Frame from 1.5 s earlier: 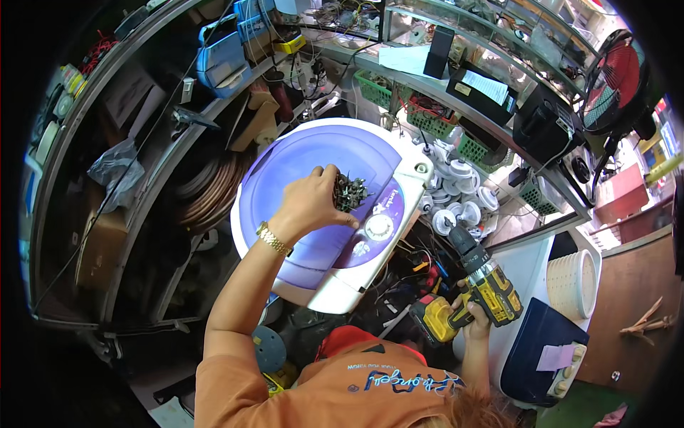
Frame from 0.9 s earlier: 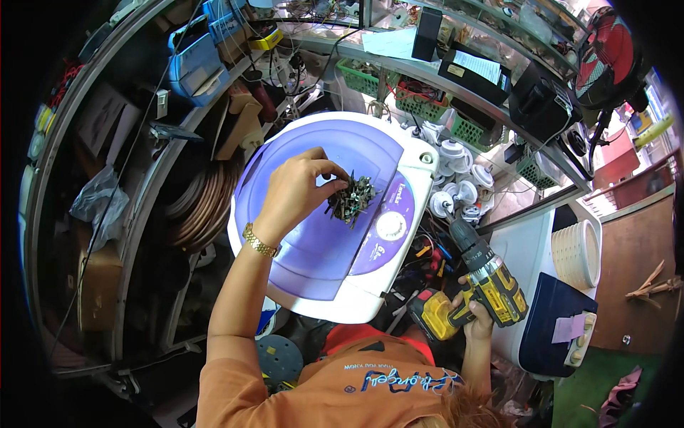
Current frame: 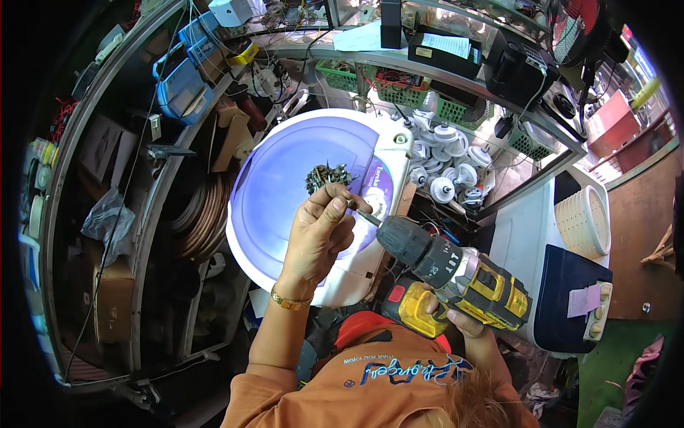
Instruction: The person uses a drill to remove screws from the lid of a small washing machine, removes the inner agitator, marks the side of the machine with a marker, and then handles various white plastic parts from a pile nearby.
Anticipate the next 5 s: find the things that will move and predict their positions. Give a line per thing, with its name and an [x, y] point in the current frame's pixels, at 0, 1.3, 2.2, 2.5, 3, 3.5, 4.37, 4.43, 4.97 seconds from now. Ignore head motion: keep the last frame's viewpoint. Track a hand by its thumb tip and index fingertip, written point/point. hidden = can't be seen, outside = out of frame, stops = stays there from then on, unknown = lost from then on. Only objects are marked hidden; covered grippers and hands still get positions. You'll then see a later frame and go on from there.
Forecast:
yellow and black cordless drill: [465, 278] [497, 265] [476, 226] [465, 211] [464, 207] [465, 201] [469, 207] [476, 209] [409, 203]
small white washing machine with purple lid: [315, 203] [315, 203] [315, 203] [315, 203] [315, 203] [331, 206] [358, 193] [366, 188] [310, 210]
small metal screw: [352, 205] [440, 211] [424, 184] [403, 178] [406, 176] [407, 177] hidden hidden hidden
left hand: [338, 195]/[348, 198] [434, 213]/[443, 209] [419, 184]/[428, 190] [400, 180]/[405, 178] [453, 218]/[451, 208] [417, 119]/[414, 117] [412, 122]/[411, 116] [390, 113]/[392, 106] [221, 202]/[235, 214]
right hand: [448, 314]/[459, 261] [492, 292]/[484, 262] [478, 248]/[460, 233] [465, 231]/[449, 222] [464, 226]/[448, 219] [465, 221]/[454, 216] [467, 230]/[454, 215] [465, 232]/[456, 216] [416, 211]/[420, 207]

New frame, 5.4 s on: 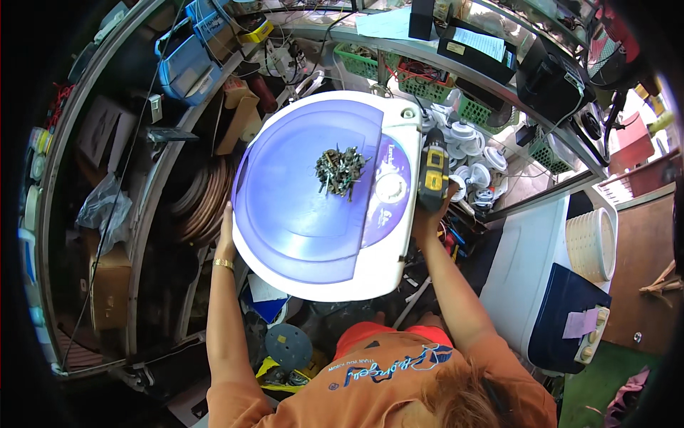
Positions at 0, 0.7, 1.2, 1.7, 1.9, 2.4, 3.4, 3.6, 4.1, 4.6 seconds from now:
yellow and black cordless drill: [434, 171] [476, 192] [486, 336] [492, 355] [498, 355] [504, 345] [491, 262] [490, 249] [489, 237] [490, 229]
small white washing machine with purple lid: [324, 195] [334, 188] [334, 188] [334, 188] [334, 188] [334, 188] [334, 188] [334, 188] [334, 188] [345, 184]
small metal screw: hidden hidden hidden [447, 306] [455, 306] [458, 296] [427, 237] [426, 234] [421, 234] [421, 231]
left hand: [234, 198]/[252, 199] [290, 282]/[292, 271] [407, 284]/[414, 275] [439, 303]/[445, 292] [448, 304]/[453, 295] [454, 297]/[456, 289] [425, 239]/[426, 230] [426, 237]/[424, 227] [422, 238]/[420, 229] [402, 275]/[400, 227]
right hand: [431, 188]/[442, 178] [456, 212]/[465, 201] [470, 350]/[490, 328] [476, 370]/[491, 354] [481, 374]/[497, 352] [491, 367]/[501, 343] [493, 289]/[474, 271] [496, 275]/[475, 260] [500, 261]/[476, 250] [502, 253]/[477, 246]

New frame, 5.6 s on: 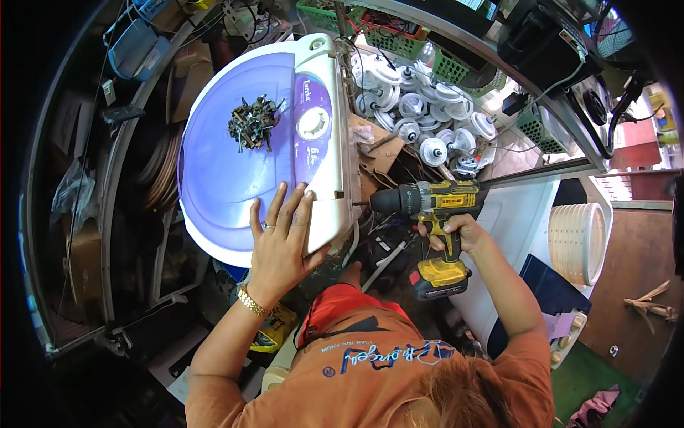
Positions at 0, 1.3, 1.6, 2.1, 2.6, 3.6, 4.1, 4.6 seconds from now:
yellow and black cordless drill: [439, 200] [408, 299] [392, 312] [368, 340] [341, 324] [303, 343] [329, 330] [359, 252]
small white washing machine with purple lid: [264, 153] [246, 162] [246, 162] [246, 162] [246, 162] [246, 162] [246, 162] [250, 156]
small metal screw: hidden hidden [236, 121] [191, 155] [224, 254] [224, 277] [269, 239] [319, 187]
left hand: [323, 249]/[307, 194] [219, 129]/[222, 122] [234, 127]/[235, 122] [184, 153]/[185, 157] [220, 243]/[229, 252] [216, 277]/[232, 280] [152, 156]/[167, 139] [201, 111]/[214, 113]
right hand: [449, 230]/[422, 219] [384, 320]/[400, 287] [363, 329]/[383, 298] [333, 350]/[354, 318] [325, 321]/[343, 317] [284, 354]/[292, 328] [309, 351]/[303, 315] [349, 293]/[338, 241]

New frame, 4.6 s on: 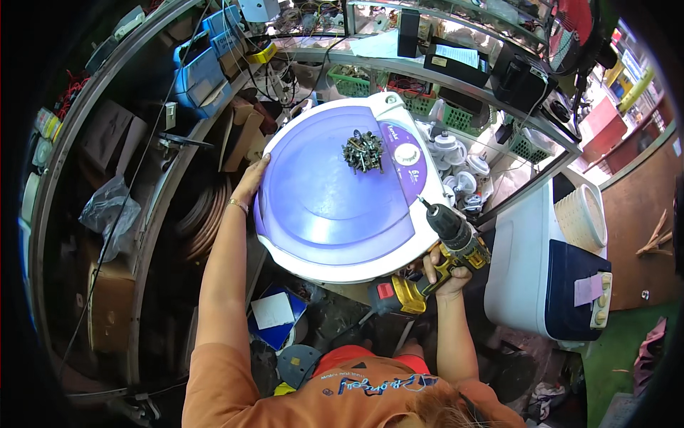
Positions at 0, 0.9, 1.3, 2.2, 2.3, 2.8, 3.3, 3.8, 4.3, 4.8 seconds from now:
yellow and black cordless drill: [460, 240] [480, 279] [408, 348] [386, 353] [386, 353] [382, 351] [419, 342] [513, 177] [486, 156] [455, 228]
small white washing machine with purple lid: [344, 187] [360, 195] [366, 197] [357, 200] [356, 200] [354, 197] [355, 192] [352, 186] [352, 185] [321, 190]
small metal screw: [420, 198] [431, 229] [363, 277] [363, 284] [363, 284] hidden hidden hidden hidden hidden
left hand: [269, 156]/[272, 165] [355, 278]/[353, 244] [368, 287]/[373, 255] unknown
right hand: [459, 276]/[440, 238] [471, 305]/[457, 276] [410, 332]/[396, 332] [402, 348]/[393, 341] [405, 346]/[390, 338] [381, 349]/[392, 346] [422, 345]/[418, 338] [528, 195]/[500, 180] [513, 178]/[471, 157] [467, 255]/[423, 214]

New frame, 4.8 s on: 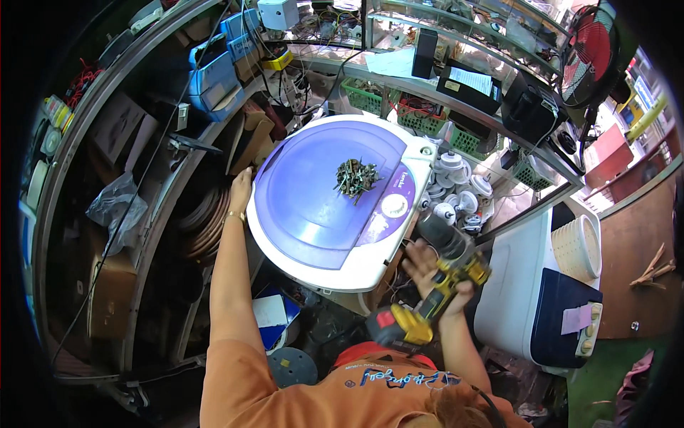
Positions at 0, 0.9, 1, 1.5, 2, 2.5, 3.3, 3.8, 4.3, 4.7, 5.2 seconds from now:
yellow and black cordless drill: [455, 260] [479, 202] [480, 230] [493, 299] [522, 292] [542, 217] [504, 212] [495, 215] [481, 207] [464, 173] [474, 165]
small metal screw: hidden hidden hidden hidden hidden hidden [444, 181] [436, 189] [423, 189] [414, 168] [427, 154]
left hand: [250, 170]/[252, 166] [260, 233]/[257, 216] [254, 216]/[255, 201] [331, 178]/[338, 170] [320, 180]/[325, 175] [316, 181]/[309, 182] [434, 177]/[446, 179] [429, 187]/[443, 189] [419, 189]/[426, 189] [414, 173]/[416, 167] [428, 214]/[418, 166]
right hand: [463, 287]/[428, 242] [481, 224]/[469, 195] [480, 258]/[468, 220] [478, 330]/[477, 271] [514, 321]/[512, 268] [546, 240]/[521, 208] [505, 231]/[492, 218] [496, 235]/[484, 223] [483, 223]/[469, 217] [473, 184]/[455, 184] [484, 177]/[464, 174]

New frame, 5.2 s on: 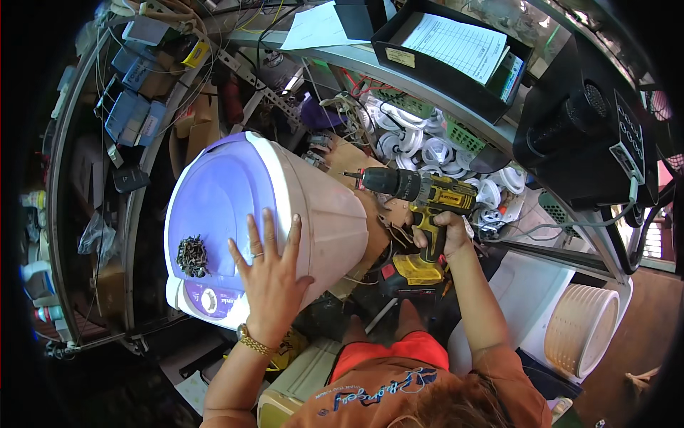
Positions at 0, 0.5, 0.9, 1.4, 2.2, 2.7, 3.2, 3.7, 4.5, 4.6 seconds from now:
yellow and black cordless drill: [433, 194] [424, 193] [421, 196] [415, 185] [431, 187] [388, 198] [369, 191] hidden hidden hidden
small white washing machine with purple lid: [248, 229] [255, 257] [256, 261] [253, 258] [250, 254] [263, 223] [251, 217] [223, 273] [224, 273] [229, 269]
magnet covered in screws: [192, 257] [192, 257] [192, 257] [192, 257] [192, 257] [192, 257] [192, 257] [192, 257] [177, 286] [197, 278]
small metal screw: [346, 173] [333, 196] [332, 203] [326, 206] hidden hidden hidden hidden hidden hidden
left hand: [306, 281]/[289, 221] [313, 347]/[309, 304] [319, 281]/[295, 218] [321, 283]/[298, 213] [313, 276]/[296, 217] [309, 275]/[297, 229] [309, 272]/[301, 230] [226, 306]/[196, 255] [172, 287]/[170, 280] [192, 277]/[189, 272]
right hand: [442, 220]/[413, 206] [439, 218]/[408, 210] [437, 221]/[408, 214] [430, 210]/[402, 205] [446, 218]/[424, 202] [400, 200]/[382, 190] [379, 194]/[365, 189] [449, 246]/[447, 227] [272, 289]/[281, 257] [277, 287]/[287, 258]

